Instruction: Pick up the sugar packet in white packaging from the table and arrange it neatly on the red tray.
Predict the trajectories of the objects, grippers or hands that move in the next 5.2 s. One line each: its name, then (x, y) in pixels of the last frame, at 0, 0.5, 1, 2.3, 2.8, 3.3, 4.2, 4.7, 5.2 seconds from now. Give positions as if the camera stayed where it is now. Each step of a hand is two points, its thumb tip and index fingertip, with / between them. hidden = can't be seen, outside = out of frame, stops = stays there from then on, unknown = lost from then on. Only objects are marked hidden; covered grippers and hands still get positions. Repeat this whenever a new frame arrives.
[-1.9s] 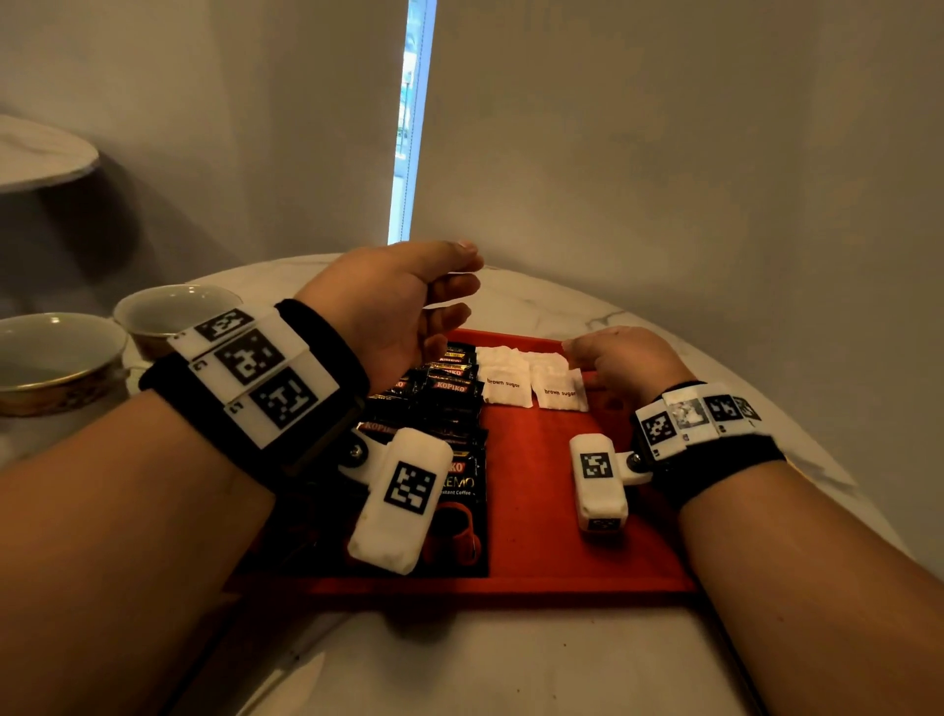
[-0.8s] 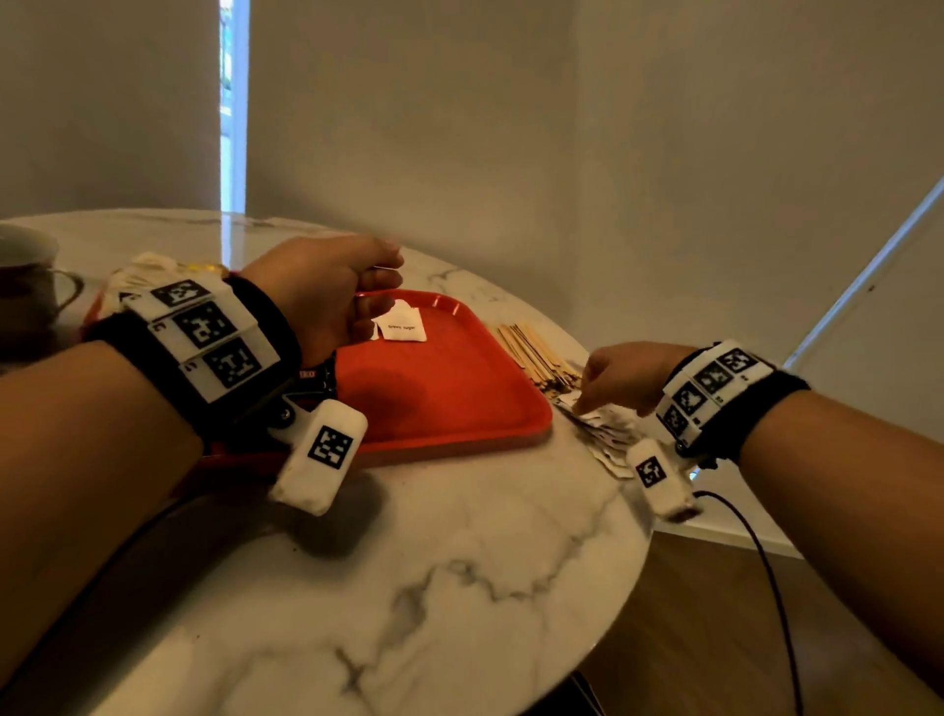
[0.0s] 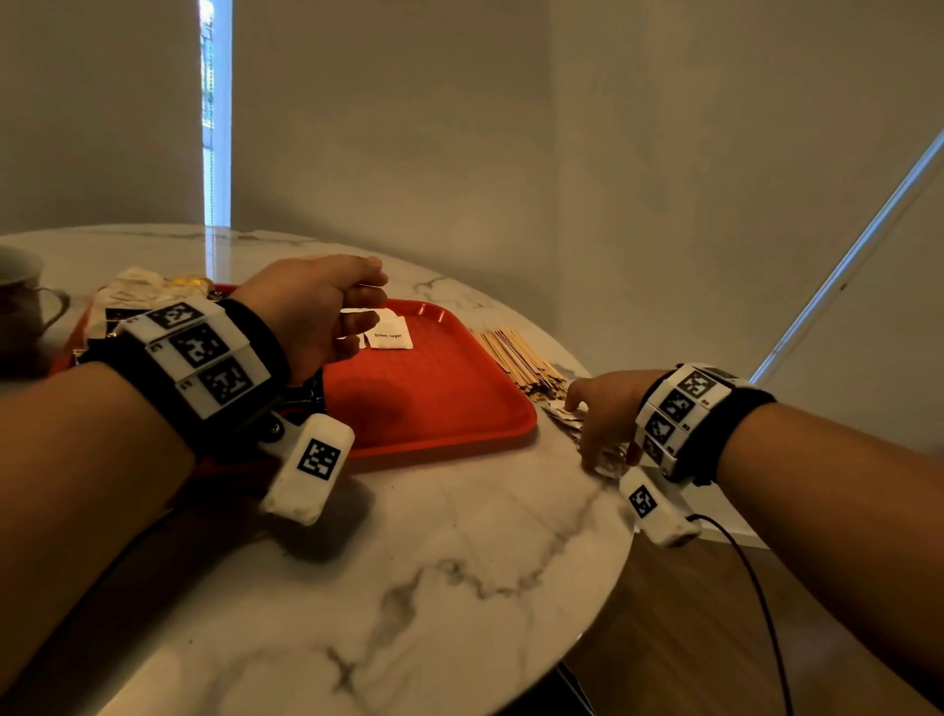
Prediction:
stack of white sugar packets: (587, 435) (583, 431) (575, 427) (562, 410) (544, 370) (340, 242) (313, 273) (305, 281) (300, 266)
white sugar packet: hidden hidden hidden hidden hidden hidden (341, 245) (343, 256) (364, 263)
left hand: (381, 261)/(388, 279) (386, 264)/(394, 286) (383, 262)/(394, 285) (381, 257)/(392, 285) (388, 263)/(397, 292) (320, 195)/(390, 233) (330, 237)/(342, 237) (319, 252)/(348, 249) (311, 244)/(312, 236)
right hand: (586, 468)/(570, 412) (577, 453)/(576, 417) (598, 458)/(574, 411) (566, 418)/(565, 399) (558, 387)/(555, 371) (348, 278)/(342, 241) (331, 254)/(336, 256) (340, 266)/(347, 264) (357, 268)/(351, 243)

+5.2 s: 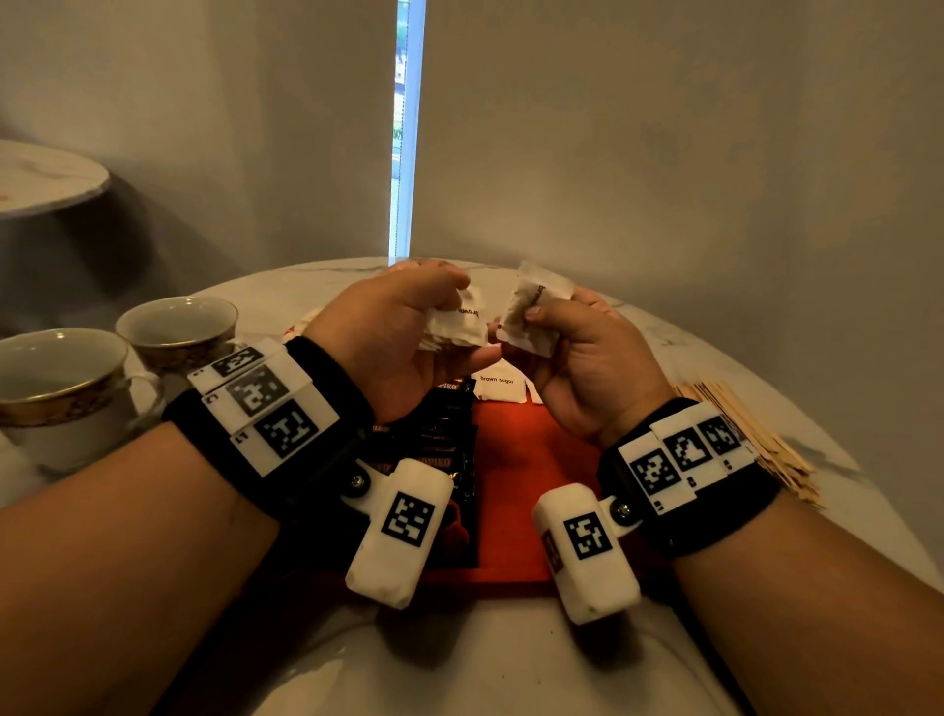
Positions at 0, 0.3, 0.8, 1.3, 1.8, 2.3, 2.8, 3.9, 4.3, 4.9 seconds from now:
stack of white sugar packets: (456, 322) (457, 326) (453, 319) (426, 294) (426, 295) (430, 298) (432, 300) (454, 327) (448, 330) (456, 329)
white sugar packet: (533, 309) (511, 301) (518, 289) (509, 375) (505, 384) (502, 387) stops
white sugar packet: hidden hidden hidden hidden hidden hidden hidden (493, 306) (513, 299) (529, 312)
left hand: (472, 291)/(473, 282) (500, 276)/(494, 287) (472, 273)/(477, 277) (429, 268)/(451, 260) (426, 267)/(452, 258) (430, 271)/(455, 264) (438, 271)/(458, 264) (474, 292)/(491, 270) (471, 291)/(489, 281) (502, 274)/(500, 292)
right hand: (523, 315)/(518, 284) (517, 318)/(516, 276) (532, 297)/(535, 288) (535, 374)/(525, 370) (526, 389)/(524, 378) (524, 389)/(527, 373) (530, 383)/(529, 371) (505, 323)/(503, 318) (524, 307)/(513, 294) (527, 310)/(515, 283)

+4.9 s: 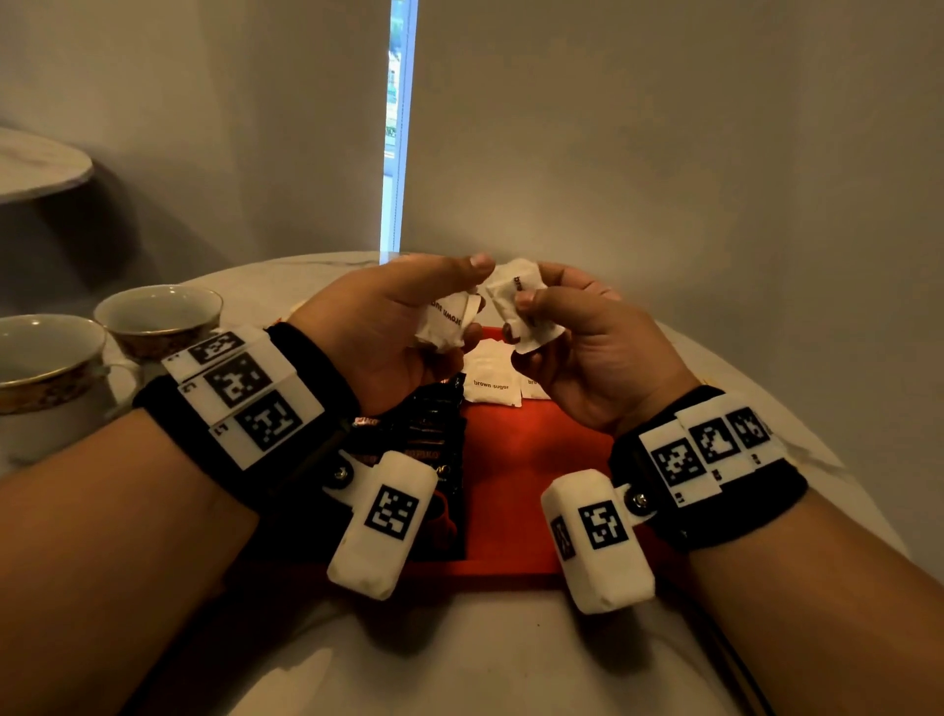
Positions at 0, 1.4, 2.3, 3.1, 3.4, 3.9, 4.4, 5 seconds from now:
stack of white sugar packets: (447, 320) (430, 300) (427, 300) (432, 298) (448, 310) (450, 325) (457, 329) (453, 335)
white sugar packet: (521, 304) (574, 355) (550, 391) (540, 398) stops
white sugar packet: hidden hidden hidden hidden hidden (489, 295) (507, 286) (519, 319)
left hand: (493, 265)/(492, 285) (447, 269)/(462, 261) (433, 272)/(464, 260) (433, 275)/(464, 259) (452, 287)/(479, 267) (479, 283)/(487, 275) (472, 313)/(492, 279) (508, 291)/(504, 294)
right hand: (518, 303)/(507, 275) (585, 347)/(574, 345) (567, 377)/(552, 373) (569, 362)/(561, 371) (569, 360)/(564, 369) (513, 301)/(496, 313) (522, 297)/(506, 301) (510, 298)/(509, 289)

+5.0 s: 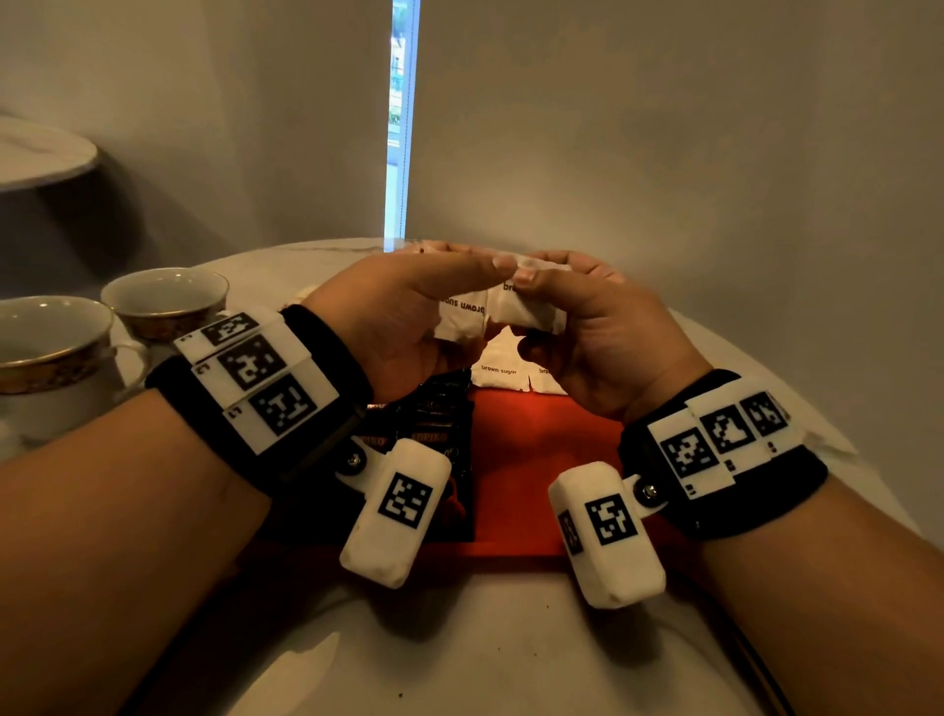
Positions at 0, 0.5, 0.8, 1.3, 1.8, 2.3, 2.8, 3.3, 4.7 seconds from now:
stack of white sugar packets: (460, 316) (446, 308) (444, 294) (434, 285) (435, 285) (434, 286) (454, 290) (439, 301) (450, 304)
white sugar packet: (528, 297) (500, 291) (524, 286) (506, 369) (502, 375) stops
white sugar packet: hidden hidden hidden hidden hidden hidden hidden (485, 275) (515, 276)
left hand: (516, 269)/(512, 274) (479, 251)/(474, 261) (472, 245)/(466, 253) (461, 236)/(457, 251) (458, 243)/(459, 252) (447, 252)/(464, 248) (454, 271)/(481, 250) (474, 269)/(482, 244) (489, 249)/(494, 256)
right hand: (519, 278)/(517, 268) (525, 252)/(501, 283) (534, 287)/(537, 292) (527, 362)/(526, 366) (520, 367)/(520, 369) (524, 368)/(516, 359) (535, 340)/(528, 340) (506, 298)/(497, 298) (526, 272)/(515, 272)

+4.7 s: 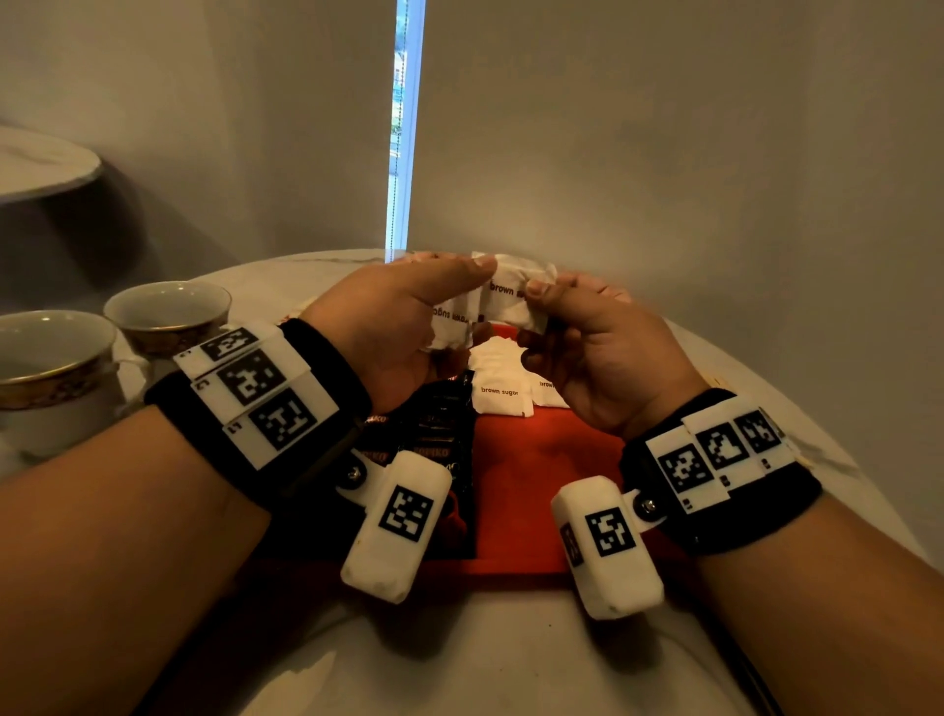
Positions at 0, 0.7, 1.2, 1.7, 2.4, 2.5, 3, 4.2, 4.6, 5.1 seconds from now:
stack of white sugar packets: (453, 319) (435, 308) (435, 304) (434, 301) (444, 320) (441, 323) (445, 323) (450, 326) (443, 330) (431, 306)
white sugar packet: (518, 292) (587, 346) (566, 391) (564, 396) (561, 404) stops
white sugar packet: hidden hidden hidden hidden (492, 291) (497, 291) (500, 293) (522, 299) (512, 318) (510, 389)
left hand: (491, 266)/(496, 271) (464, 267)/(478, 265) (443, 273)/(474, 266) (427, 285)/(477, 259) (479, 280)/(487, 271) (481, 281)/(486, 270) (482, 275)/(485, 273) (488, 277)/(500, 278) (494, 278)/(489, 286) (465, 259)/(460, 266)
right hand: (528, 288)/(517, 288) (596, 334)/(584, 336) (578, 381)/(564, 380) (574, 375)/(568, 385) (573, 263)/(550, 297) (565, 251)/(537, 295) (515, 307)/(513, 307) (525, 300)/(512, 289) (523, 297)/(517, 297) (519, 372)/(507, 369)

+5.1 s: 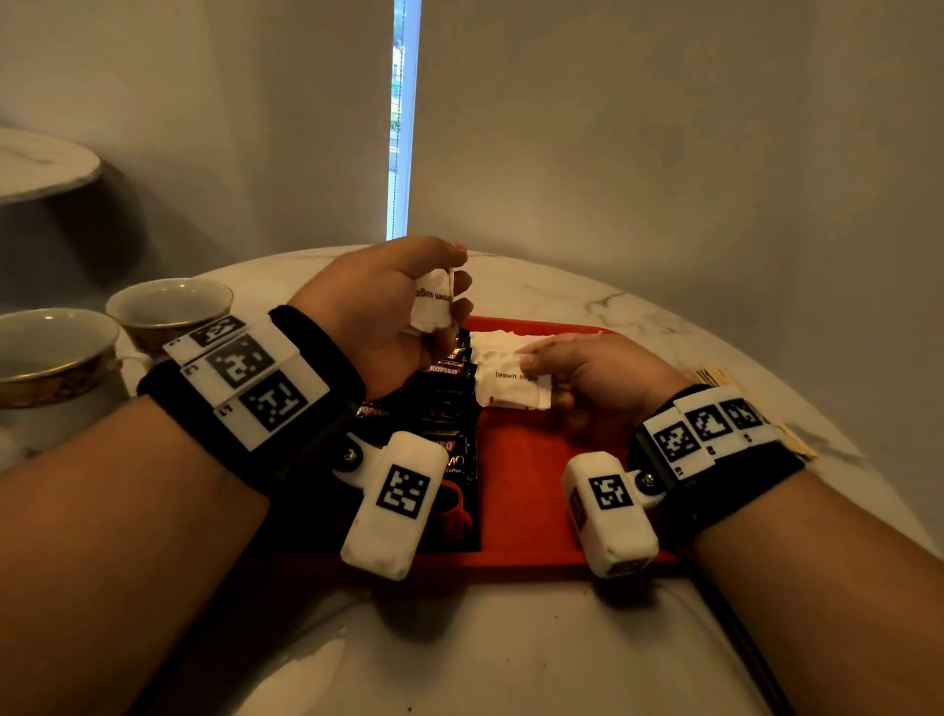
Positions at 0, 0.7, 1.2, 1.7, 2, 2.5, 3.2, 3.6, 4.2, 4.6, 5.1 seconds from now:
stack of white sugar packets: (432, 300) (436, 306) (443, 306) (456, 309) (448, 325) (449, 323) (457, 337) (450, 323) (452, 324) (453, 323) (437, 316)
white sugar packet: hidden hidden hidden hidden (493, 296) (507, 289) (518, 315) (513, 285) (511, 315) (538, 300) (571, 388)
left hand: (466, 252)/(461, 259) (461, 269)/(472, 263) (446, 280)/(480, 271) (456, 291)/(493, 271) (484, 288)/(502, 277) (477, 293)/(482, 273) (516, 290)/(519, 291) (506, 274)/(504, 275) (492, 276)/(498, 274) (494, 275)/(496, 282) (460, 286)/(481, 276)
right hand: (522, 366)/(510, 363) (523, 367)/(513, 368) (530, 340)/(525, 340) (514, 349)/(502, 363) (510, 300)/(501, 307) (522, 298)/(518, 287) (532, 287)/(538, 265) (524, 298)/(526, 286) (529, 291)/(524, 293) (547, 289)/(543, 282) (585, 380)/(575, 375)

